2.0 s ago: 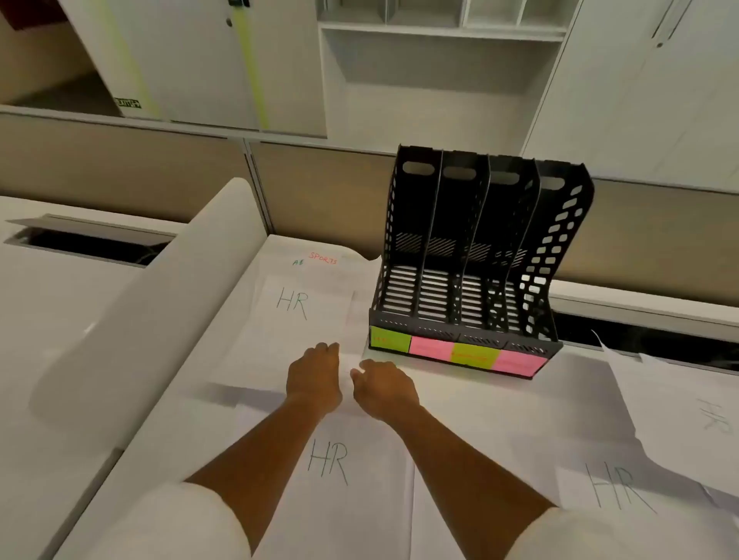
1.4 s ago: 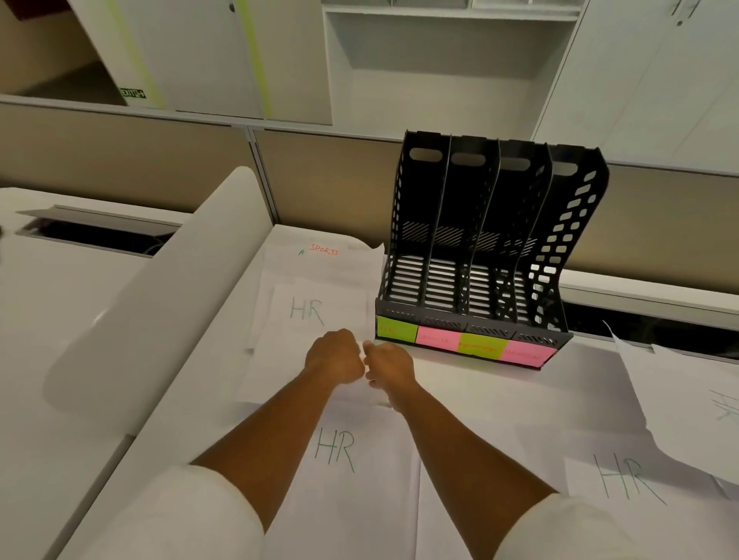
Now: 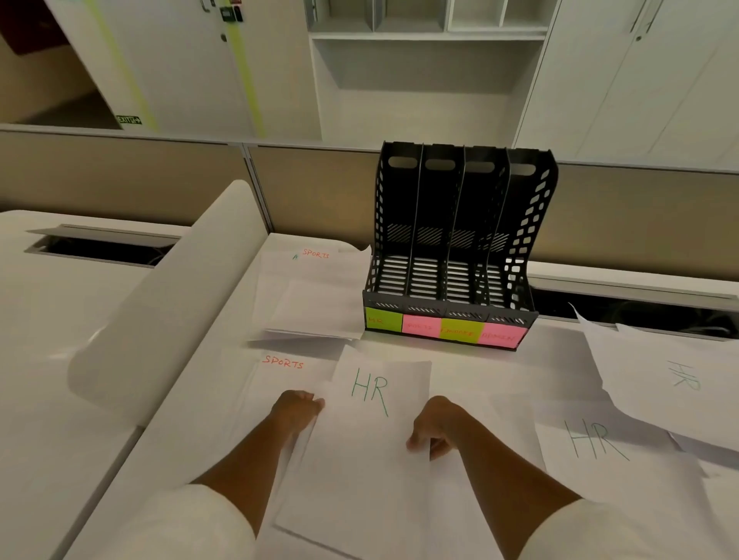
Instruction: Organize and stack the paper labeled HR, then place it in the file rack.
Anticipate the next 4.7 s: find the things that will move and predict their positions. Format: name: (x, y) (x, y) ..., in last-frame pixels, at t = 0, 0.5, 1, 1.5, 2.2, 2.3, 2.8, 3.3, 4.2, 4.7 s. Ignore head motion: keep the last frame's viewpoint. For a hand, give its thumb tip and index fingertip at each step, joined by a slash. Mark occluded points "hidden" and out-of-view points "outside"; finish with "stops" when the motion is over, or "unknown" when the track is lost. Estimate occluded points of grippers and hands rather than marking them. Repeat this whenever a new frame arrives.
stack of white papers labeled HR: (360, 456) (370, 419) (374, 424) (342, 439) (341, 430) (344, 430) (359, 437) (406, 452) (442, 471) (444, 472)
white sheet labeled HR: (462, 508) (462, 508) (462, 508) (462, 508) (482, 493) (483, 490) (475, 476) (428, 449) hidden hidden
white sheet labeled HR: (618, 473) (618, 473) (618, 473) (618, 473) (618, 473) (618, 473) (618, 473) (618, 473) (618, 473) (636, 524)
left hand: (321, 399)/(316, 402) (341, 374)/(338, 370) (358, 372)/(348, 369) (340, 385)/(325, 384) (330, 379)/(319, 377) (333, 378)/(320, 376) (373, 378)/(358, 375) (383, 359)/(378, 376) (427, 410)/(415, 404) (428, 411)/(419, 402)
right hand: (412, 451)/(415, 440) (401, 400)/(415, 382) (413, 384)/(426, 378) (470, 411)/(453, 376) (485, 395)/(480, 384) (488, 390)/(485, 381) (439, 360)/(448, 365) (440, 354)/(444, 358) (525, 420)/(545, 411) (532, 444)/(549, 432)

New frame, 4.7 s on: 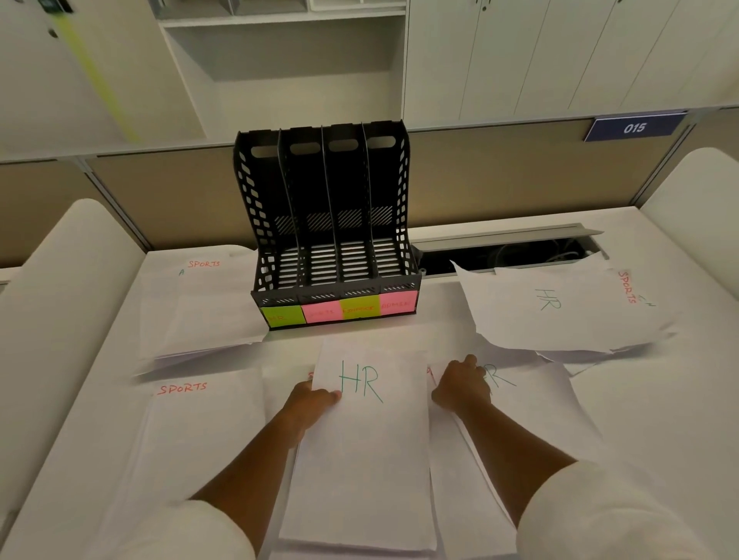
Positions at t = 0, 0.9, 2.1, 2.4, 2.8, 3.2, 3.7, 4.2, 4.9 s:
stack of white papers labeled HR: (364, 445) (349, 420) (377, 422) (376, 422) (373, 422) (368, 420) (341, 435) (355, 424) (361, 432)
white sheet labeled HR: (525, 433) (408, 464) hidden hidden hidden hidden hidden hidden hidden
white sheet labeled HR: (545, 308) (545, 308) (538, 309) (536, 308) (528, 312) (409, 293) (379, 370) (369, 387) (374, 399)
left hand: (338, 393)/(331, 386) (341, 379)/(338, 375) (352, 383)/(343, 378) (351, 383)/(343, 378) (350, 383)/(341, 380) (338, 378)/(331, 377) (294, 340)/(299, 356) (317, 375)/(304, 381) (315, 392)/(309, 398)
right hand: (438, 393)/(451, 378) (390, 356)/(386, 357) (464, 335)/(477, 330) (464, 335)/(478, 331) (471, 298)/(482, 294) (382, 328)/(377, 316) (364, 446)/(369, 423) (428, 369)/(439, 375) (447, 384)/(453, 369)

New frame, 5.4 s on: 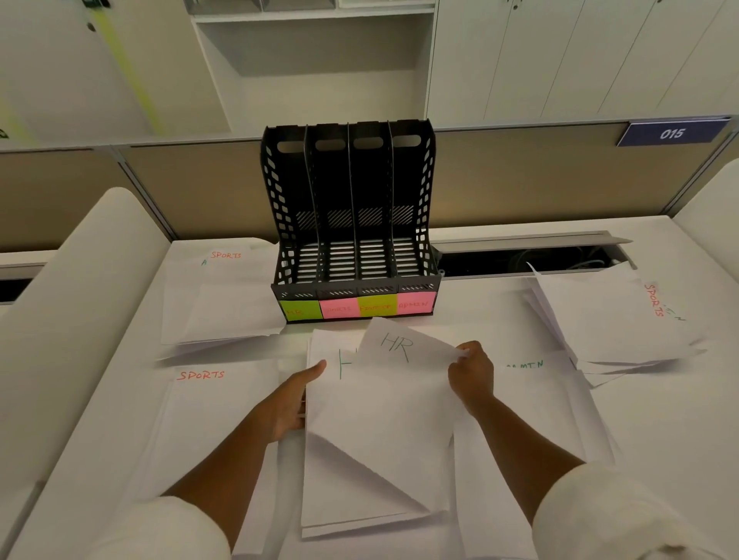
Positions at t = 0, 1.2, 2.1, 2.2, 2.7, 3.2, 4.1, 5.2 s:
stack of white papers labeled HR: (375, 427) (364, 333) (362, 298) (362, 299) (362, 297) (364, 297) (335, 275) (274, 198)
left hand: (326, 365)/(329, 383) (336, 311)/(330, 303) (333, 274)/(320, 270) (324, 266)/(318, 265) (300, 252)/(315, 256) (317, 256)/(317, 260) (306, 275)/(299, 274) (299, 351)/(275, 341)
right hand: (459, 369)/(457, 357) (404, 301)/(397, 295) (391, 288)/(395, 279) (391, 284)/(394, 278) (415, 259)/(389, 260) (418, 267)/(399, 267) (397, 282)/(395, 291) (313, 234)/(308, 237)

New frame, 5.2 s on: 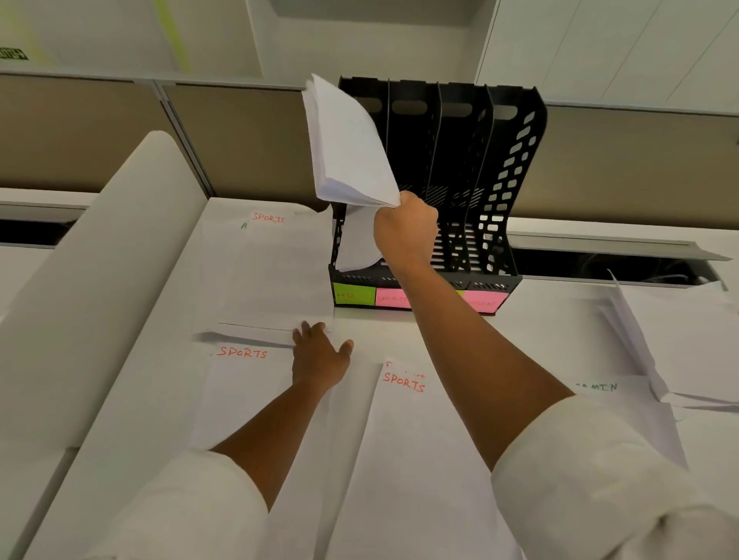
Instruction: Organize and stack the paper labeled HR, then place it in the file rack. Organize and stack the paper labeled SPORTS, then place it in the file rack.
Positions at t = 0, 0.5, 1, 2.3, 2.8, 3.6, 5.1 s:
stack of white papers labeled HR: (352, 167) (371, 176) (347, 198) (345, 205) stops
stack of white papers labeled SPORTS: (277, 271) (277, 271) (277, 271) (274, 292) (283, 323) (286, 348) (336, 413)
white sheet labeled FINANCE: hidden hidden hidden hidden hidden (262, 291) (269, 352)
left hand: (349, 340)/(321, 324) (346, 341)/(319, 322) (337, 340)/(316, 322) (328, 341)/(315, 337) (272, 328)/(260, 337) (238, 371)/(209, 377) (219, 413)/(187, 416)
right hand: (394, 216)/(389, 220) (376, 212)/(373, 215) (340, 239)/(364, 229) (330, 321)/(338, 328) (360, 352)/(359, 355) (358, 379)/(355, 379) (367, 391)/(377, 374)

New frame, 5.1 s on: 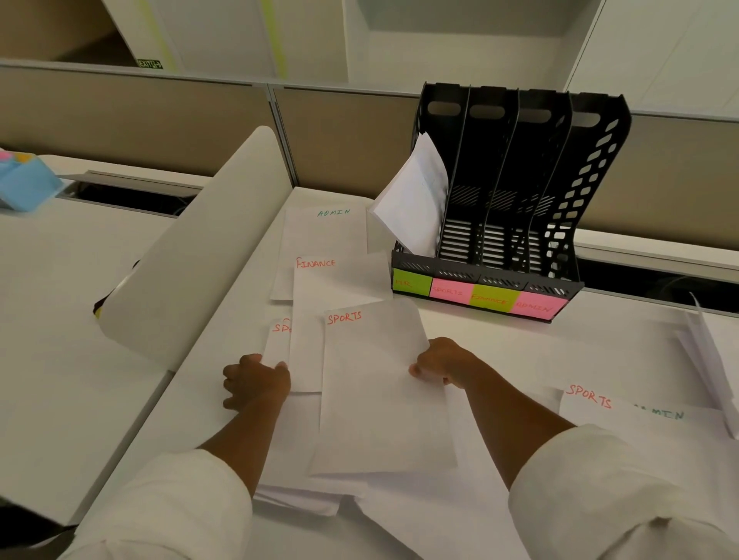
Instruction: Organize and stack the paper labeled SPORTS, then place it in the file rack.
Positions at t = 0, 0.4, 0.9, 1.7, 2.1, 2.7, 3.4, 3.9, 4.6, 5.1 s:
stack of white papers labeled SPORTS: (381, 387) (376, 388) (369, 379) (381, 383) (396, 383) (397, 396) (427, 408) (358, 402) (361, 388) (363, 367)
white sheet labeled SPORTS: (294, 421) (287, 423) (268, 416) (243, 363) (281, 364) (407, 429) hidden hidden hidden hidden
white sheet labeled SPORTS: (456, 491) (456, 491) (456, 491) (456, 491) (456, 491) (456, 491) (456, 491) (456, 491) (472, 437) (470, 436)
left hand: (283, 366)/(257, 364) (274, 360)/(265, 364) (221, 342)/(216, 343) (150, 303)/(156, 296) (205, 311)/(201, 303) (339, 325)/(339, 331) (394, 360)/(389, 358) (330, 358)/(318, 348) (333, 341)/(313, 326) (331, 319)/(320, 305)
right hand: (413, 370)/(424, 359) (408, 368)/(417, 356) (410, 371)/(408, 355) (424, 369)/(420, 356) (432, 373)/(425, 358) (445, 365)/(441, 360) (499, 393)/(497, 401) (541, 417)/(548, 395) (566, 406)/(564, 403) (553, 378)/(552, 380)

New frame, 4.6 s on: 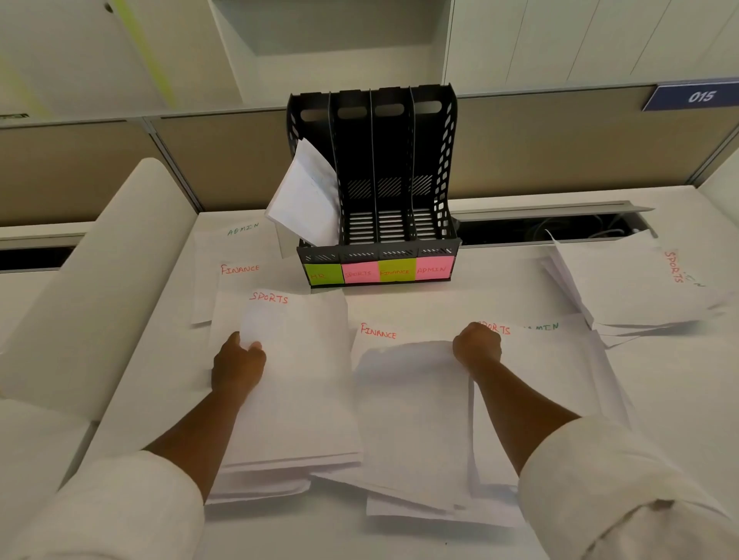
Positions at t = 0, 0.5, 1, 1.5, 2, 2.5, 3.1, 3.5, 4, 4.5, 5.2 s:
stack of white papers labeled SPORTS: (294, 379) (290, 357) (315, 345) (333, 367) (350, 374) (332, 353) (382, 386) (383, 378) (383, 381) (391, 381) (367, 370)
white sheet labeled SPORTS: (413, 398) (411, 396) (408, 421) (343, 368) (350, 370) hidden hidden hidden hidden hidden hidden
white sheet labeled SPORTS: (537, 387) (537, 387) (537, 387) (537, 387) (537, 387) (537, 387) (542, 386) (493, 355) (416, 361) (400, 381) hidden
left hand: (256, 342)/(236, 334) (247, 319)/(235, 311) (276, 311)/(264, 303) (313, 321)/(313, 320) (323, 336)/(318, 333) (301, 314)/(296, 309) (353, 335)/(348, 331) (347, 337)/(343, 334) (353, 326)/(349, 324) (360, 340)/(350, 329) (335, 332)/(328, 324)
right hand: (467, 340)/(467, 340) (452, 321)/(453, 323) (438, 327)/(430, 319) (407, 309)/(403, 302) (407, 302)/(410, 301) (454, 353)/(460, 348) (485, 348)/(492, 347) (462, 296)/(461, 305) (377, 308)/(375, 312) (390, 291)/(381, 305) (461, 372)/(461, 362)

